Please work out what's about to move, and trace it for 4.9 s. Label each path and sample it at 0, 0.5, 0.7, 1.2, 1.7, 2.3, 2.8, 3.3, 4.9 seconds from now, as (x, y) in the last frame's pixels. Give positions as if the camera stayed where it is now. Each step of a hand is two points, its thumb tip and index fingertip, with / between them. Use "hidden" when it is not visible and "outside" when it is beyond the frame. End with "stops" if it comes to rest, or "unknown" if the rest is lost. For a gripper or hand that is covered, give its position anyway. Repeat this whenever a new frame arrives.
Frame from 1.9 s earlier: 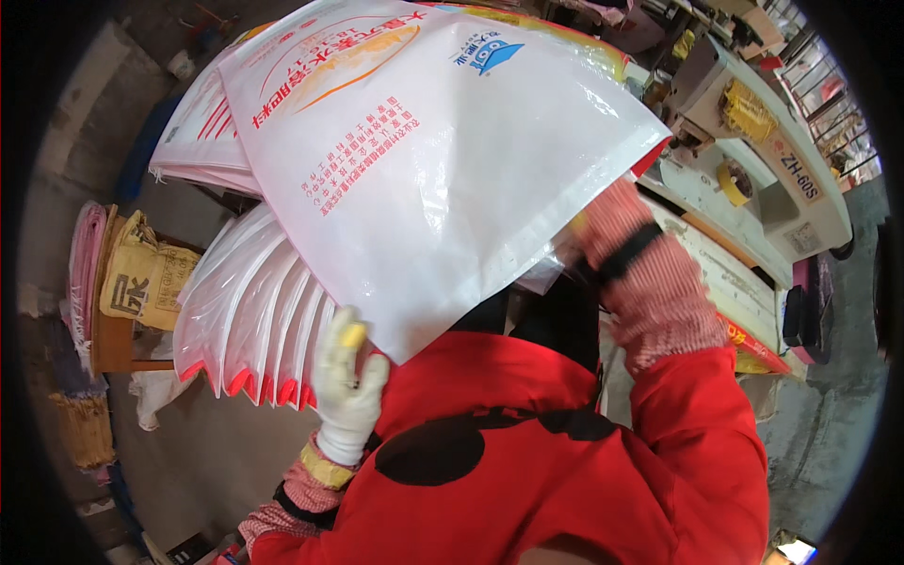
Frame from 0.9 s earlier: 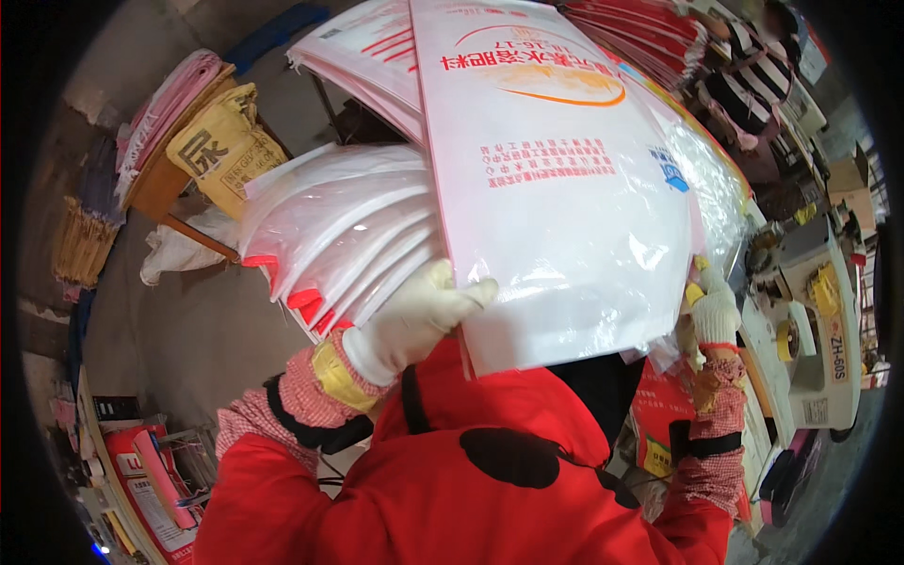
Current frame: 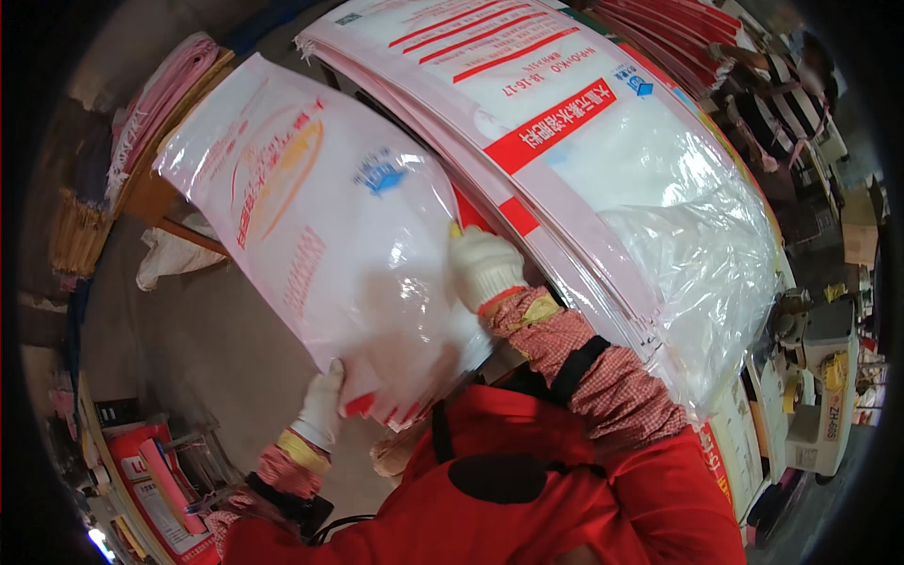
white printed fertilizer bag with red sides and clear liner: (322, 233) (395, 241) (404, 243) (618, 293) (618, 293) hidden hidden hidden hidden
white printed fertilizer bag with red sides and clear liner: (551, 120) (551, 120) (551, 120) (551, 120) (596, 110) (581, 96) (579, 102) (580, 135) (500, 162)
left hand: (339, 357)/(353, 363) (369, 343)/(382, 352) (365, 348)/(343, 358) (453, 352)/(439, 319) (726, 281)/(715, 271) (722, 197)/(708, 192) (734, 213)/(717, 214) (735, 171)/(728, 171) (738, 239)/(739, 243)
right hand: (479, 248)/(478, 238) (552, 359)/(554, 326) (696, 341)/(669, 343) (744, 217)/(730, 224) (733, 241)/(721, 246) (728, 233)/(715, 240) (720, 234)/(708, 237) (728, 232)/(714, 239) (683, 166)/(661, 152)

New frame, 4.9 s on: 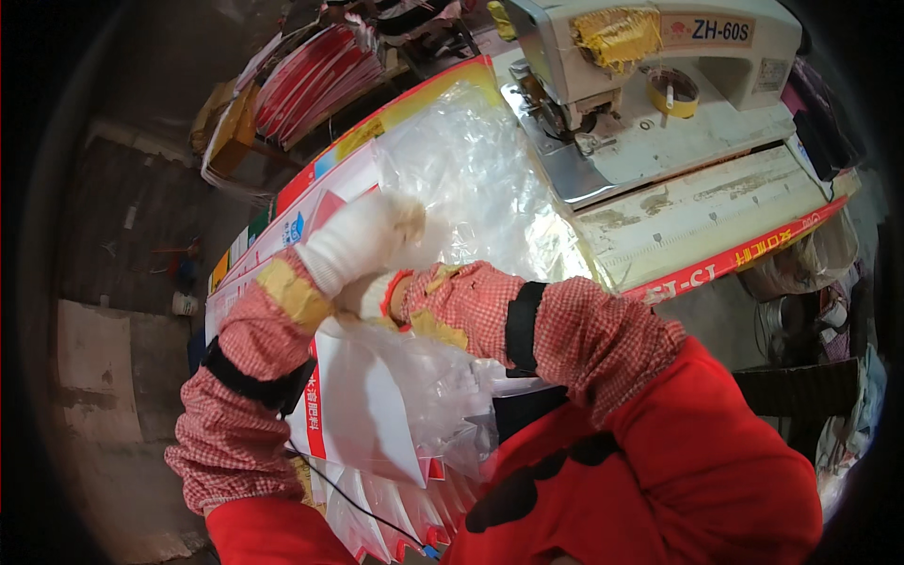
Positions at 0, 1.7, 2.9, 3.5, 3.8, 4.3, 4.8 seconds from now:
white printed fertilizer bag with red sides and clear liner: (339, 370) (386, 335) (501, 333) (509, 332) (465, 254) (484, 263) (412, 250)
left hand: (401, 220)/(408, 216) (395, 42)/(387, 46) (505, 120)/(512, 115) (511, 142)/(513, 141) (462, 59)/(457, 50) (638, 144)/(663, 139) (629, 189)/(571, 172)
right hand: (310, 309)/(320, 287) (599, 257)/(593, 224) (645, 322)/(639, 310) (655, 348)/(656, 325) (575, 192)/(570, 186) (569, 159)/(561, 157) (528, 167)/(526, 164)

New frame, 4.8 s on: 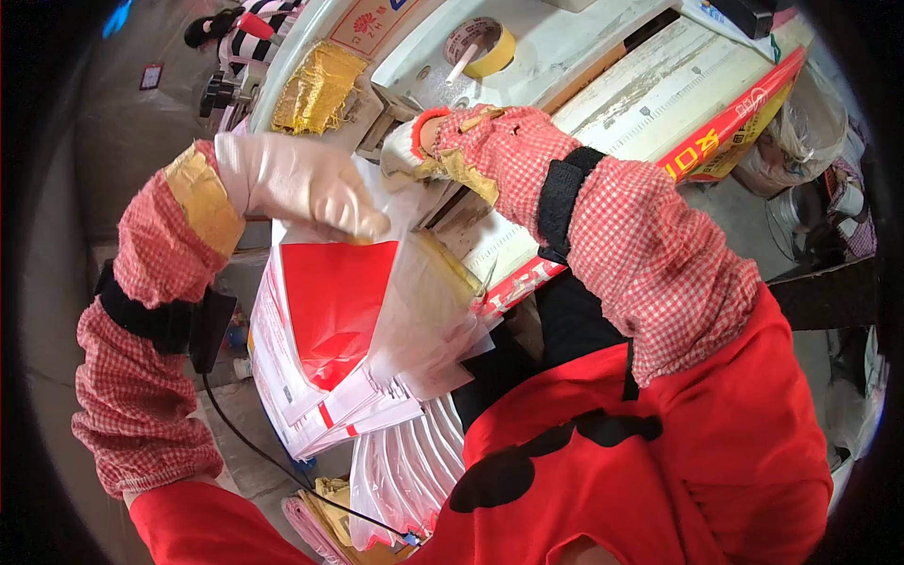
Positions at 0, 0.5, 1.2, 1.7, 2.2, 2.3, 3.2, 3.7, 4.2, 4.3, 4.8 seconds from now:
white printed fertilizer bag with red sides and clear liner: (332, 304) (309, 249) (341, 280) (339, 292) (343, 302) (330, 294) (303, 259) (321, 286) (299, 282) (294, 279) (301, 279)
left hand: (378, 238)/(345, 240) (425, 405)/(408, 387) (461, 442)/(452, 430) (451, 453)/(443, 440) (298, 328)/(274, 304) (236, 316)/(222, 292) (442, 383)/(424, 365) (510, 379)/(464, 387) (443, 422)/(433, 408) (433, 415)/(425, 384) (424, 406)/(415, 387)
right hand: (407, 187)/(411, 181) (402, 250)/(400, 245) (388, 316)/(379, 300) (436, 221)/(437, 198) (435, 218)/(447, 222) (434, 238)/(438, 236) (389, 180)/(401, 191) (449, 255)/(445, 258) (419, 313)/(408, 291) (415, 326)/(404, 302) (422, 287)/(427, 268)

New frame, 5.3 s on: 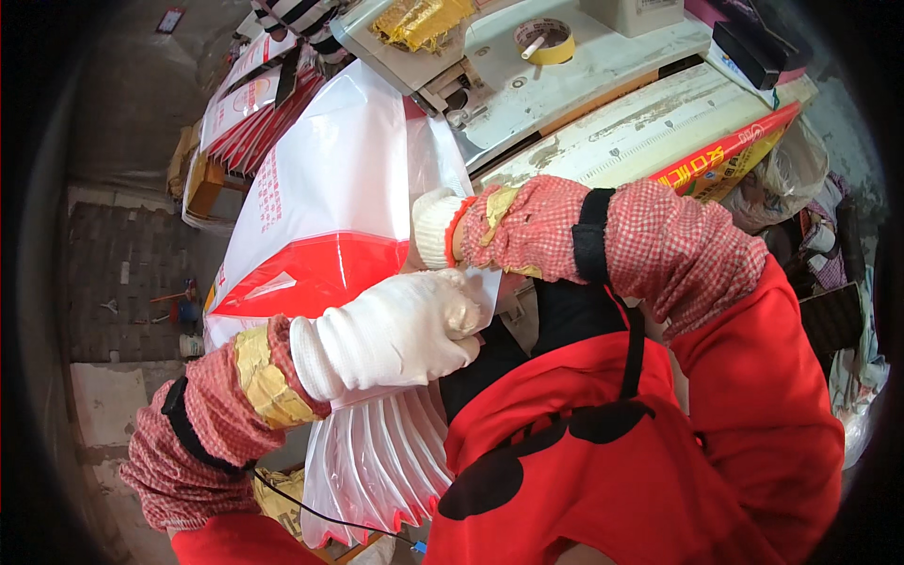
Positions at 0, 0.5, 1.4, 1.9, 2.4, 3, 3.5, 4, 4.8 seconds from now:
white printed fertilizer bag with red sides and clear liner: (328, 205) (326, 204) (348, 153) (330, 213) (307, 185) (265, 208) (240, 205) (226, 201) (317, 290)
left hand: (472, 349)/(462, 337) (472, 350)/(464, 334) (532, 302)/(534, 278) (387, 172)/(363, 148) (460, 228)/(456, 216) (298, 298)/(301, 288) (238, 282)/(201, 260) (146, 265)/(143, 254) (286, 433)/(286, 425)
right hand: (446, 266)/(444, 253) (449, 166)/(445, 140) (430, 189)/(439, 187) (428, 190)/(437, 184) (444, 173)/(450, 161) (417, 160)/(416, 154) (424, 163)/(405, 143) (490, 171)/(483, 165) (438, 341)/(414, 327)

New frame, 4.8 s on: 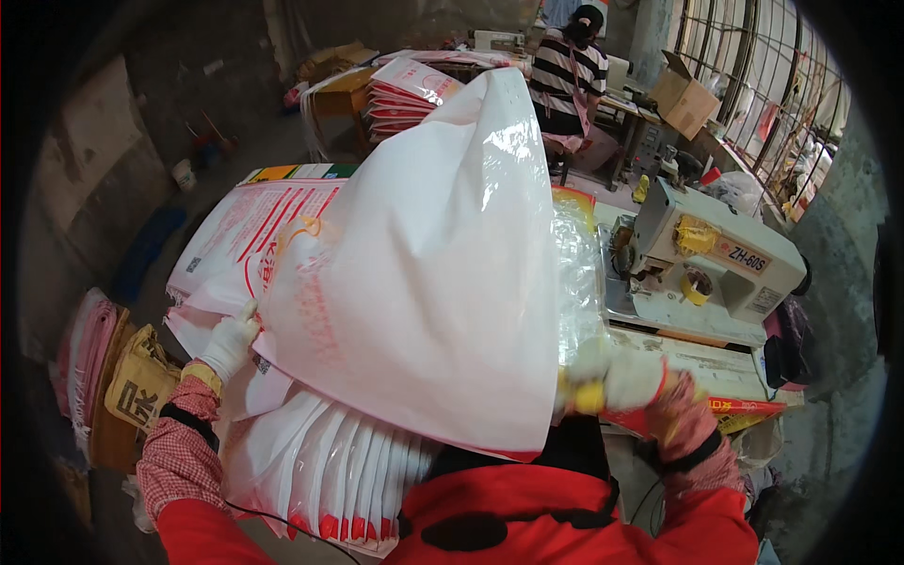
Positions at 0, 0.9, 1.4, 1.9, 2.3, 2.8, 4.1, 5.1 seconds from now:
white printed fertilizer bag with red sides and clear liner: (403, 275) (375, 285) (404, 348) (532, 380) (472, 367) (385, 416) (382, 418) (276, 435)
left hand: (243, 341)/(251, 335) (233, 301)/(236, 293) (343, 382)/(324, 329) (441, 338)/(420, 292) (397, 468)/(380, 446) (406, 464)/(410, 449) (361, 475)/(359, 450) (357, 540)/(364, 541)
right hand: (569, 399)/(551, 379) (585, 276)/(583, 268) (536, 364)/(526, 331) (616, 362)/(622, 337) (565, 389)/(559, 361) (551, 366)/(543, 343) (557, 354)/(549, 325) (395, 421)/(393, 414)

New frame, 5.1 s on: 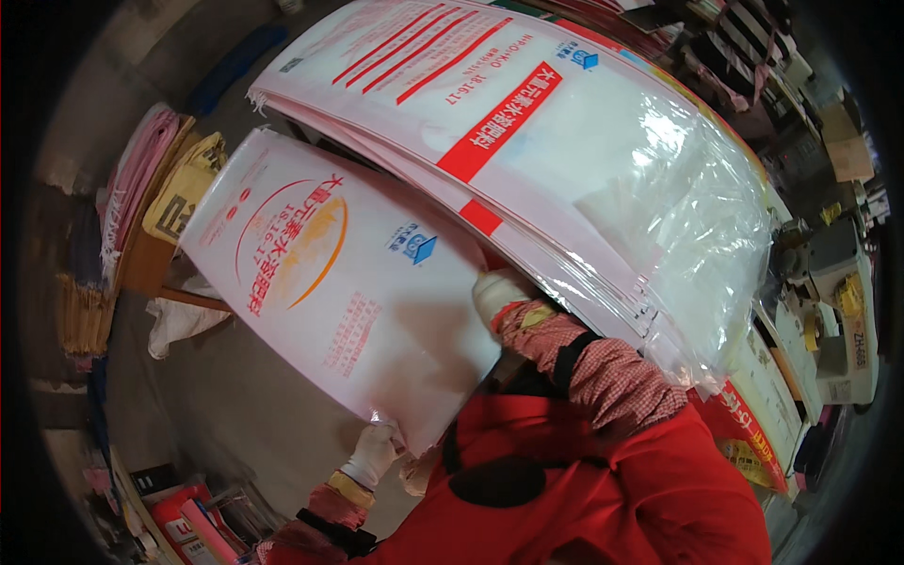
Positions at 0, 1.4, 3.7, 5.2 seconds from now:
white printed fertilizer bag with red sides and clear liner: (346, 282) (670, 426) (670, 426) hidden
white printed fertilizer bag with red sides and clear liner: (501, 116) (517, 112) (482, 123) (442, 131)
left hand: (390, 420)/(397, 423) (545, 319)/(559, 278) (650, 125)/(643, 116) (683, 96)/(672, 91)
right hand: (486, 299)/(486, 290) (712, 278)/(717, 272) (578, 319)/(567, 302) (639, 126)/(589, 161)

